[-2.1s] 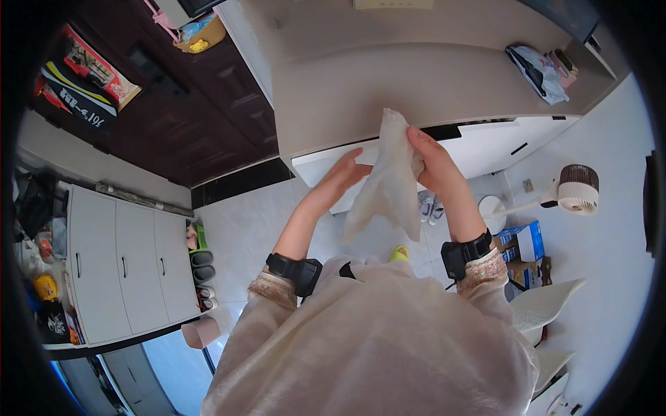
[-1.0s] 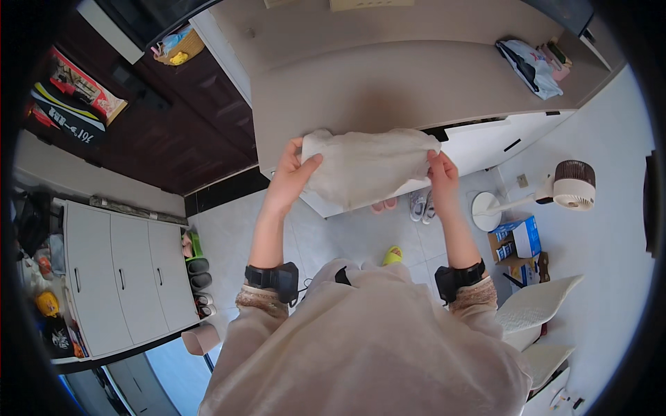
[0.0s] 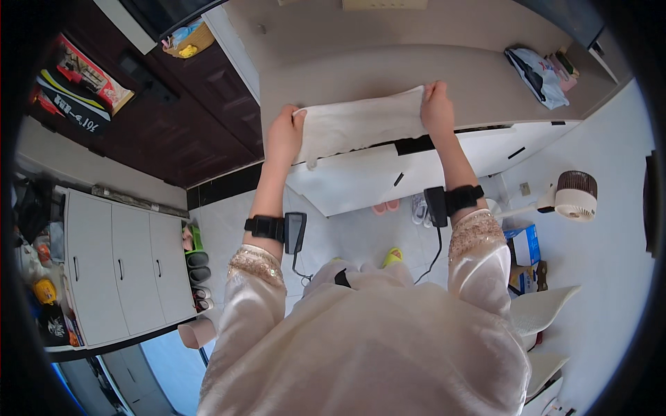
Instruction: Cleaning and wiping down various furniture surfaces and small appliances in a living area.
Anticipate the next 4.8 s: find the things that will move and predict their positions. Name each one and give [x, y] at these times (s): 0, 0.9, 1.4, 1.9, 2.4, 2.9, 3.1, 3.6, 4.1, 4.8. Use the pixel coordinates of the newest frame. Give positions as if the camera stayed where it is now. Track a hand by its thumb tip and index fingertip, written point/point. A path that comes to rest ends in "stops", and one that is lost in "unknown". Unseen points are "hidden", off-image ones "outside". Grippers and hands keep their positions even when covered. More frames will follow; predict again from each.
white cleaning cloth: [362, 125] [355, 129] [355, 130] [348, 126] [346, 132] [371, 137] [429, 179] [423, 158] [443, 149] [464, 140]
left hand: [302, 112]/[296, 112] [342, 162]/[319, 122] [302, 141]/[286, 125] [324, 140]/[314, 119] [297, 132]/[283, 114] [312, 143]/[302, 123] [355, 156]/[352, 135] [393, 159]/[399, 123] [390, 147]/[389, 121] [389, 141]/[391, 121]
right hand: [426, 86]/[430, 89] [370, 126]/[385, 100] [415, 107]/[425, 106] [352, 104]/[350, 96] [322, 124]/[330, 104] [375, 136]/[387, 115] [430, 185]/[449, 173] [412, 155]/[429, 146] unknown

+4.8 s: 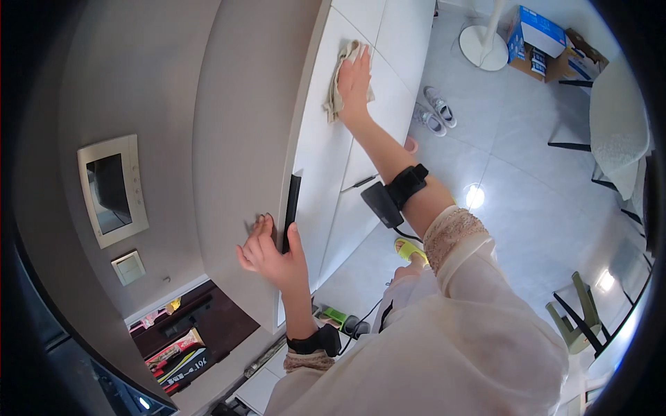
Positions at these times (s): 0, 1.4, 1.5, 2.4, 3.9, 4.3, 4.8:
white cleaning cloth: [347, 80] [323, 193] [322, 193] [326, 203] [328, 196] [313, 220] [335, 142]
left hand: [291, 225]/[268, 218] [294, 276]/[286, 253] [295, 276]/[287, 253] [285, 270]/[277, 256] stops
right hand: [343, 62]/[360, 43] [316, 185]/[322, 159] [317, 184]/[322, 158] [318, 199]/[322, 175] [319, 193]/[322, 170] [287, 247]/[288, 219] [315, 139]/[331, 107]

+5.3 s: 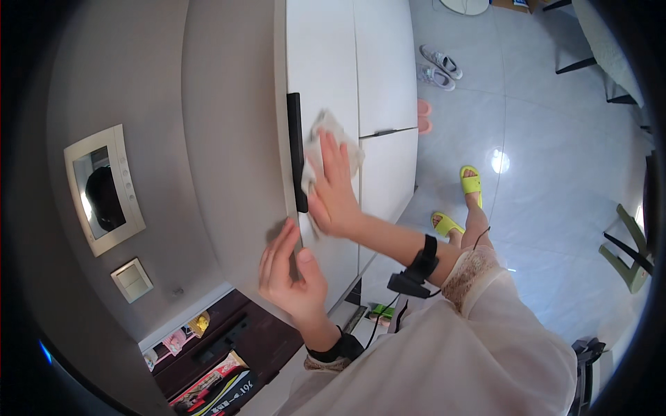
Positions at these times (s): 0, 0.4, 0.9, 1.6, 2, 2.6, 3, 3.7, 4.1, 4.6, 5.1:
white cleaning cloth: [330, 161] [337, 120] [356, 153] [327, 253] [331, 276] [325, 208] [325, 217] [348, 179] [357, 240] [330, 241] [355, 209]
left hand: [302, 244]/[294, 230] [280, 240]/[290, 235] [314, 253]/[297, 229] [307, 313]/[298, 297] [306, 304]/[299, 287] [312, 301]/[301, 282] [314, 302]/[303, 282] [315, 306]/[300, 284] [315, 306]/[299, 282] [303, 318]/[293, 285] [315, 289]/[311, 264]
right hand: [308, 194]/[305, 151] [315, 136]/[323, 98] [337, 150]/[348, 122] [308, 263]/[312, 232] [319, 293]/[313, 272] [315, 226]/[310, 193] [316, 233]/[307, 204] [331, 183]/[338, 150] [345, 248]/[357, 221] [310, 262]/[318, 228] [344, 213]/[357, 195]

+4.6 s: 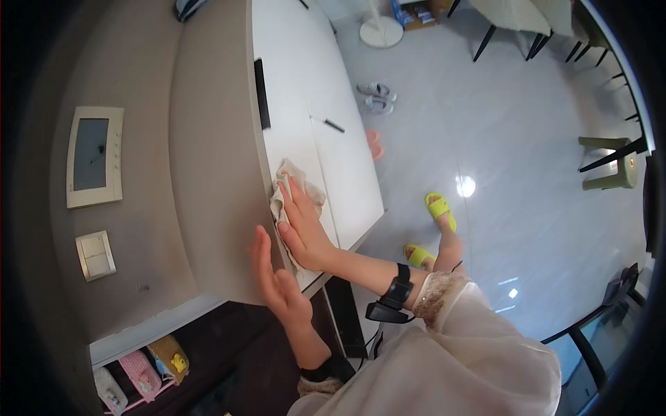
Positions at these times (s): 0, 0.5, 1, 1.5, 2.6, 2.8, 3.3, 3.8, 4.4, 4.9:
white cleaning cloth: [296, 198] [322, 210] [330, 247] [453, 182] [506, 32] [511, 43] outside outside outside outside
left hand: [277, 271]/[262, 237] [287, 239]/[279, 211] [272, 212]/[267, 192] [397, 181]/[406, 160] [496, 21]/[497, 19] [524, 39]/[524, 31] outside outside outside outside
right hand: [280, 227]/[282, 185] [312, 214]/[321, 198] [328, 224]/[313, 227] [488, 137]/[463, 153] [534, 59]/[511, 51] [501, 29]/[473, 21] outside outside outside outside

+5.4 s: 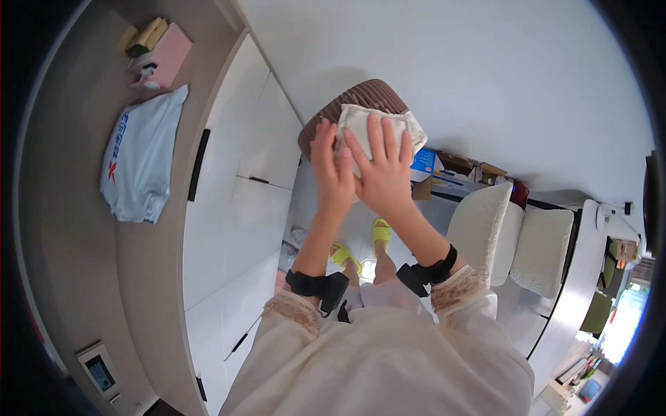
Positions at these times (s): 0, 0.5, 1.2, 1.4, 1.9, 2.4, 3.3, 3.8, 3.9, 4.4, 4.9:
white cleaning cloth: [377, 135] [381, 123] [392, 139] [384, 143] [370, 172] [351, 209] [386, 131] [396, 103] [389, 106] [367, 105] [408, 126]
left hand: [343, 151]/[333, 127] [349, 147]/[337, 131] [315, 168]/[309, 150] [312, 166]/[307, 148] [322, 155]/[318, 136] [344, 151]/[346, 133] [350, 130]/[347, 107] [341, 128]/[340, 109] [337, 129]/[338, 110] [334, 133]/[337, 115] [330, 133]/[335, 116]
right hand: [349, 165]/[353, 129] [371, 145]/[372, 113] [392, 125]/[377, 125] [385, 132]/[370, 133] [374, 163]/[356, 159] [368, 188]/[349, 176] [368, 153]/[388, 119] [399, 101]/[397, 101] [388, 109]/[395, 99] [356, 124]/[352, 97] [403, 115]/[394, 117]

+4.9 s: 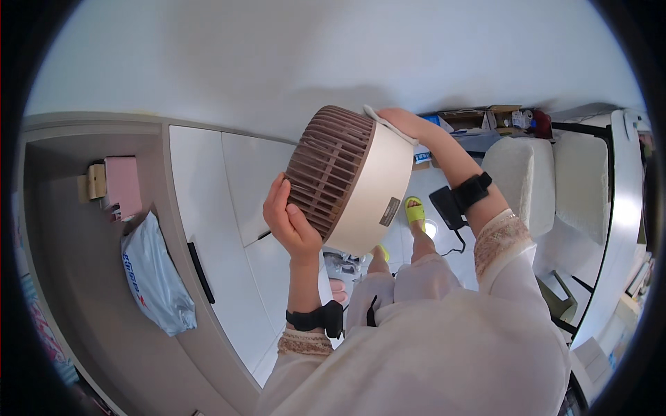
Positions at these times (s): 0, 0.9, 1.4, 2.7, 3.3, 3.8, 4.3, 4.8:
white cleaning cloth: [385, 123] [330, 206] [373, 150] [304, 163] [349, 93] [360, 109] [378, 152] [343, 234]
left hand: [291, 204]/[287, 180] [291, 190]/[281, 172] [296, 182]/[281, 164] [293, 194]/[279, 175] [303, 194]/[292, 173] [306, 194]/[300, 172] [296, 183]/[288, 165] [297, 179]/[284, 159]
right hand: [373, 116]/[366, 118] [331, 239]/[312, 215] [366, 160]/[369, 128] [302, 197]/[286, 169] [331, 83]/[335, 96] [356, 104]/[355, 97] [386, 155]/[381, 136] [345, 244]/[329, 234]

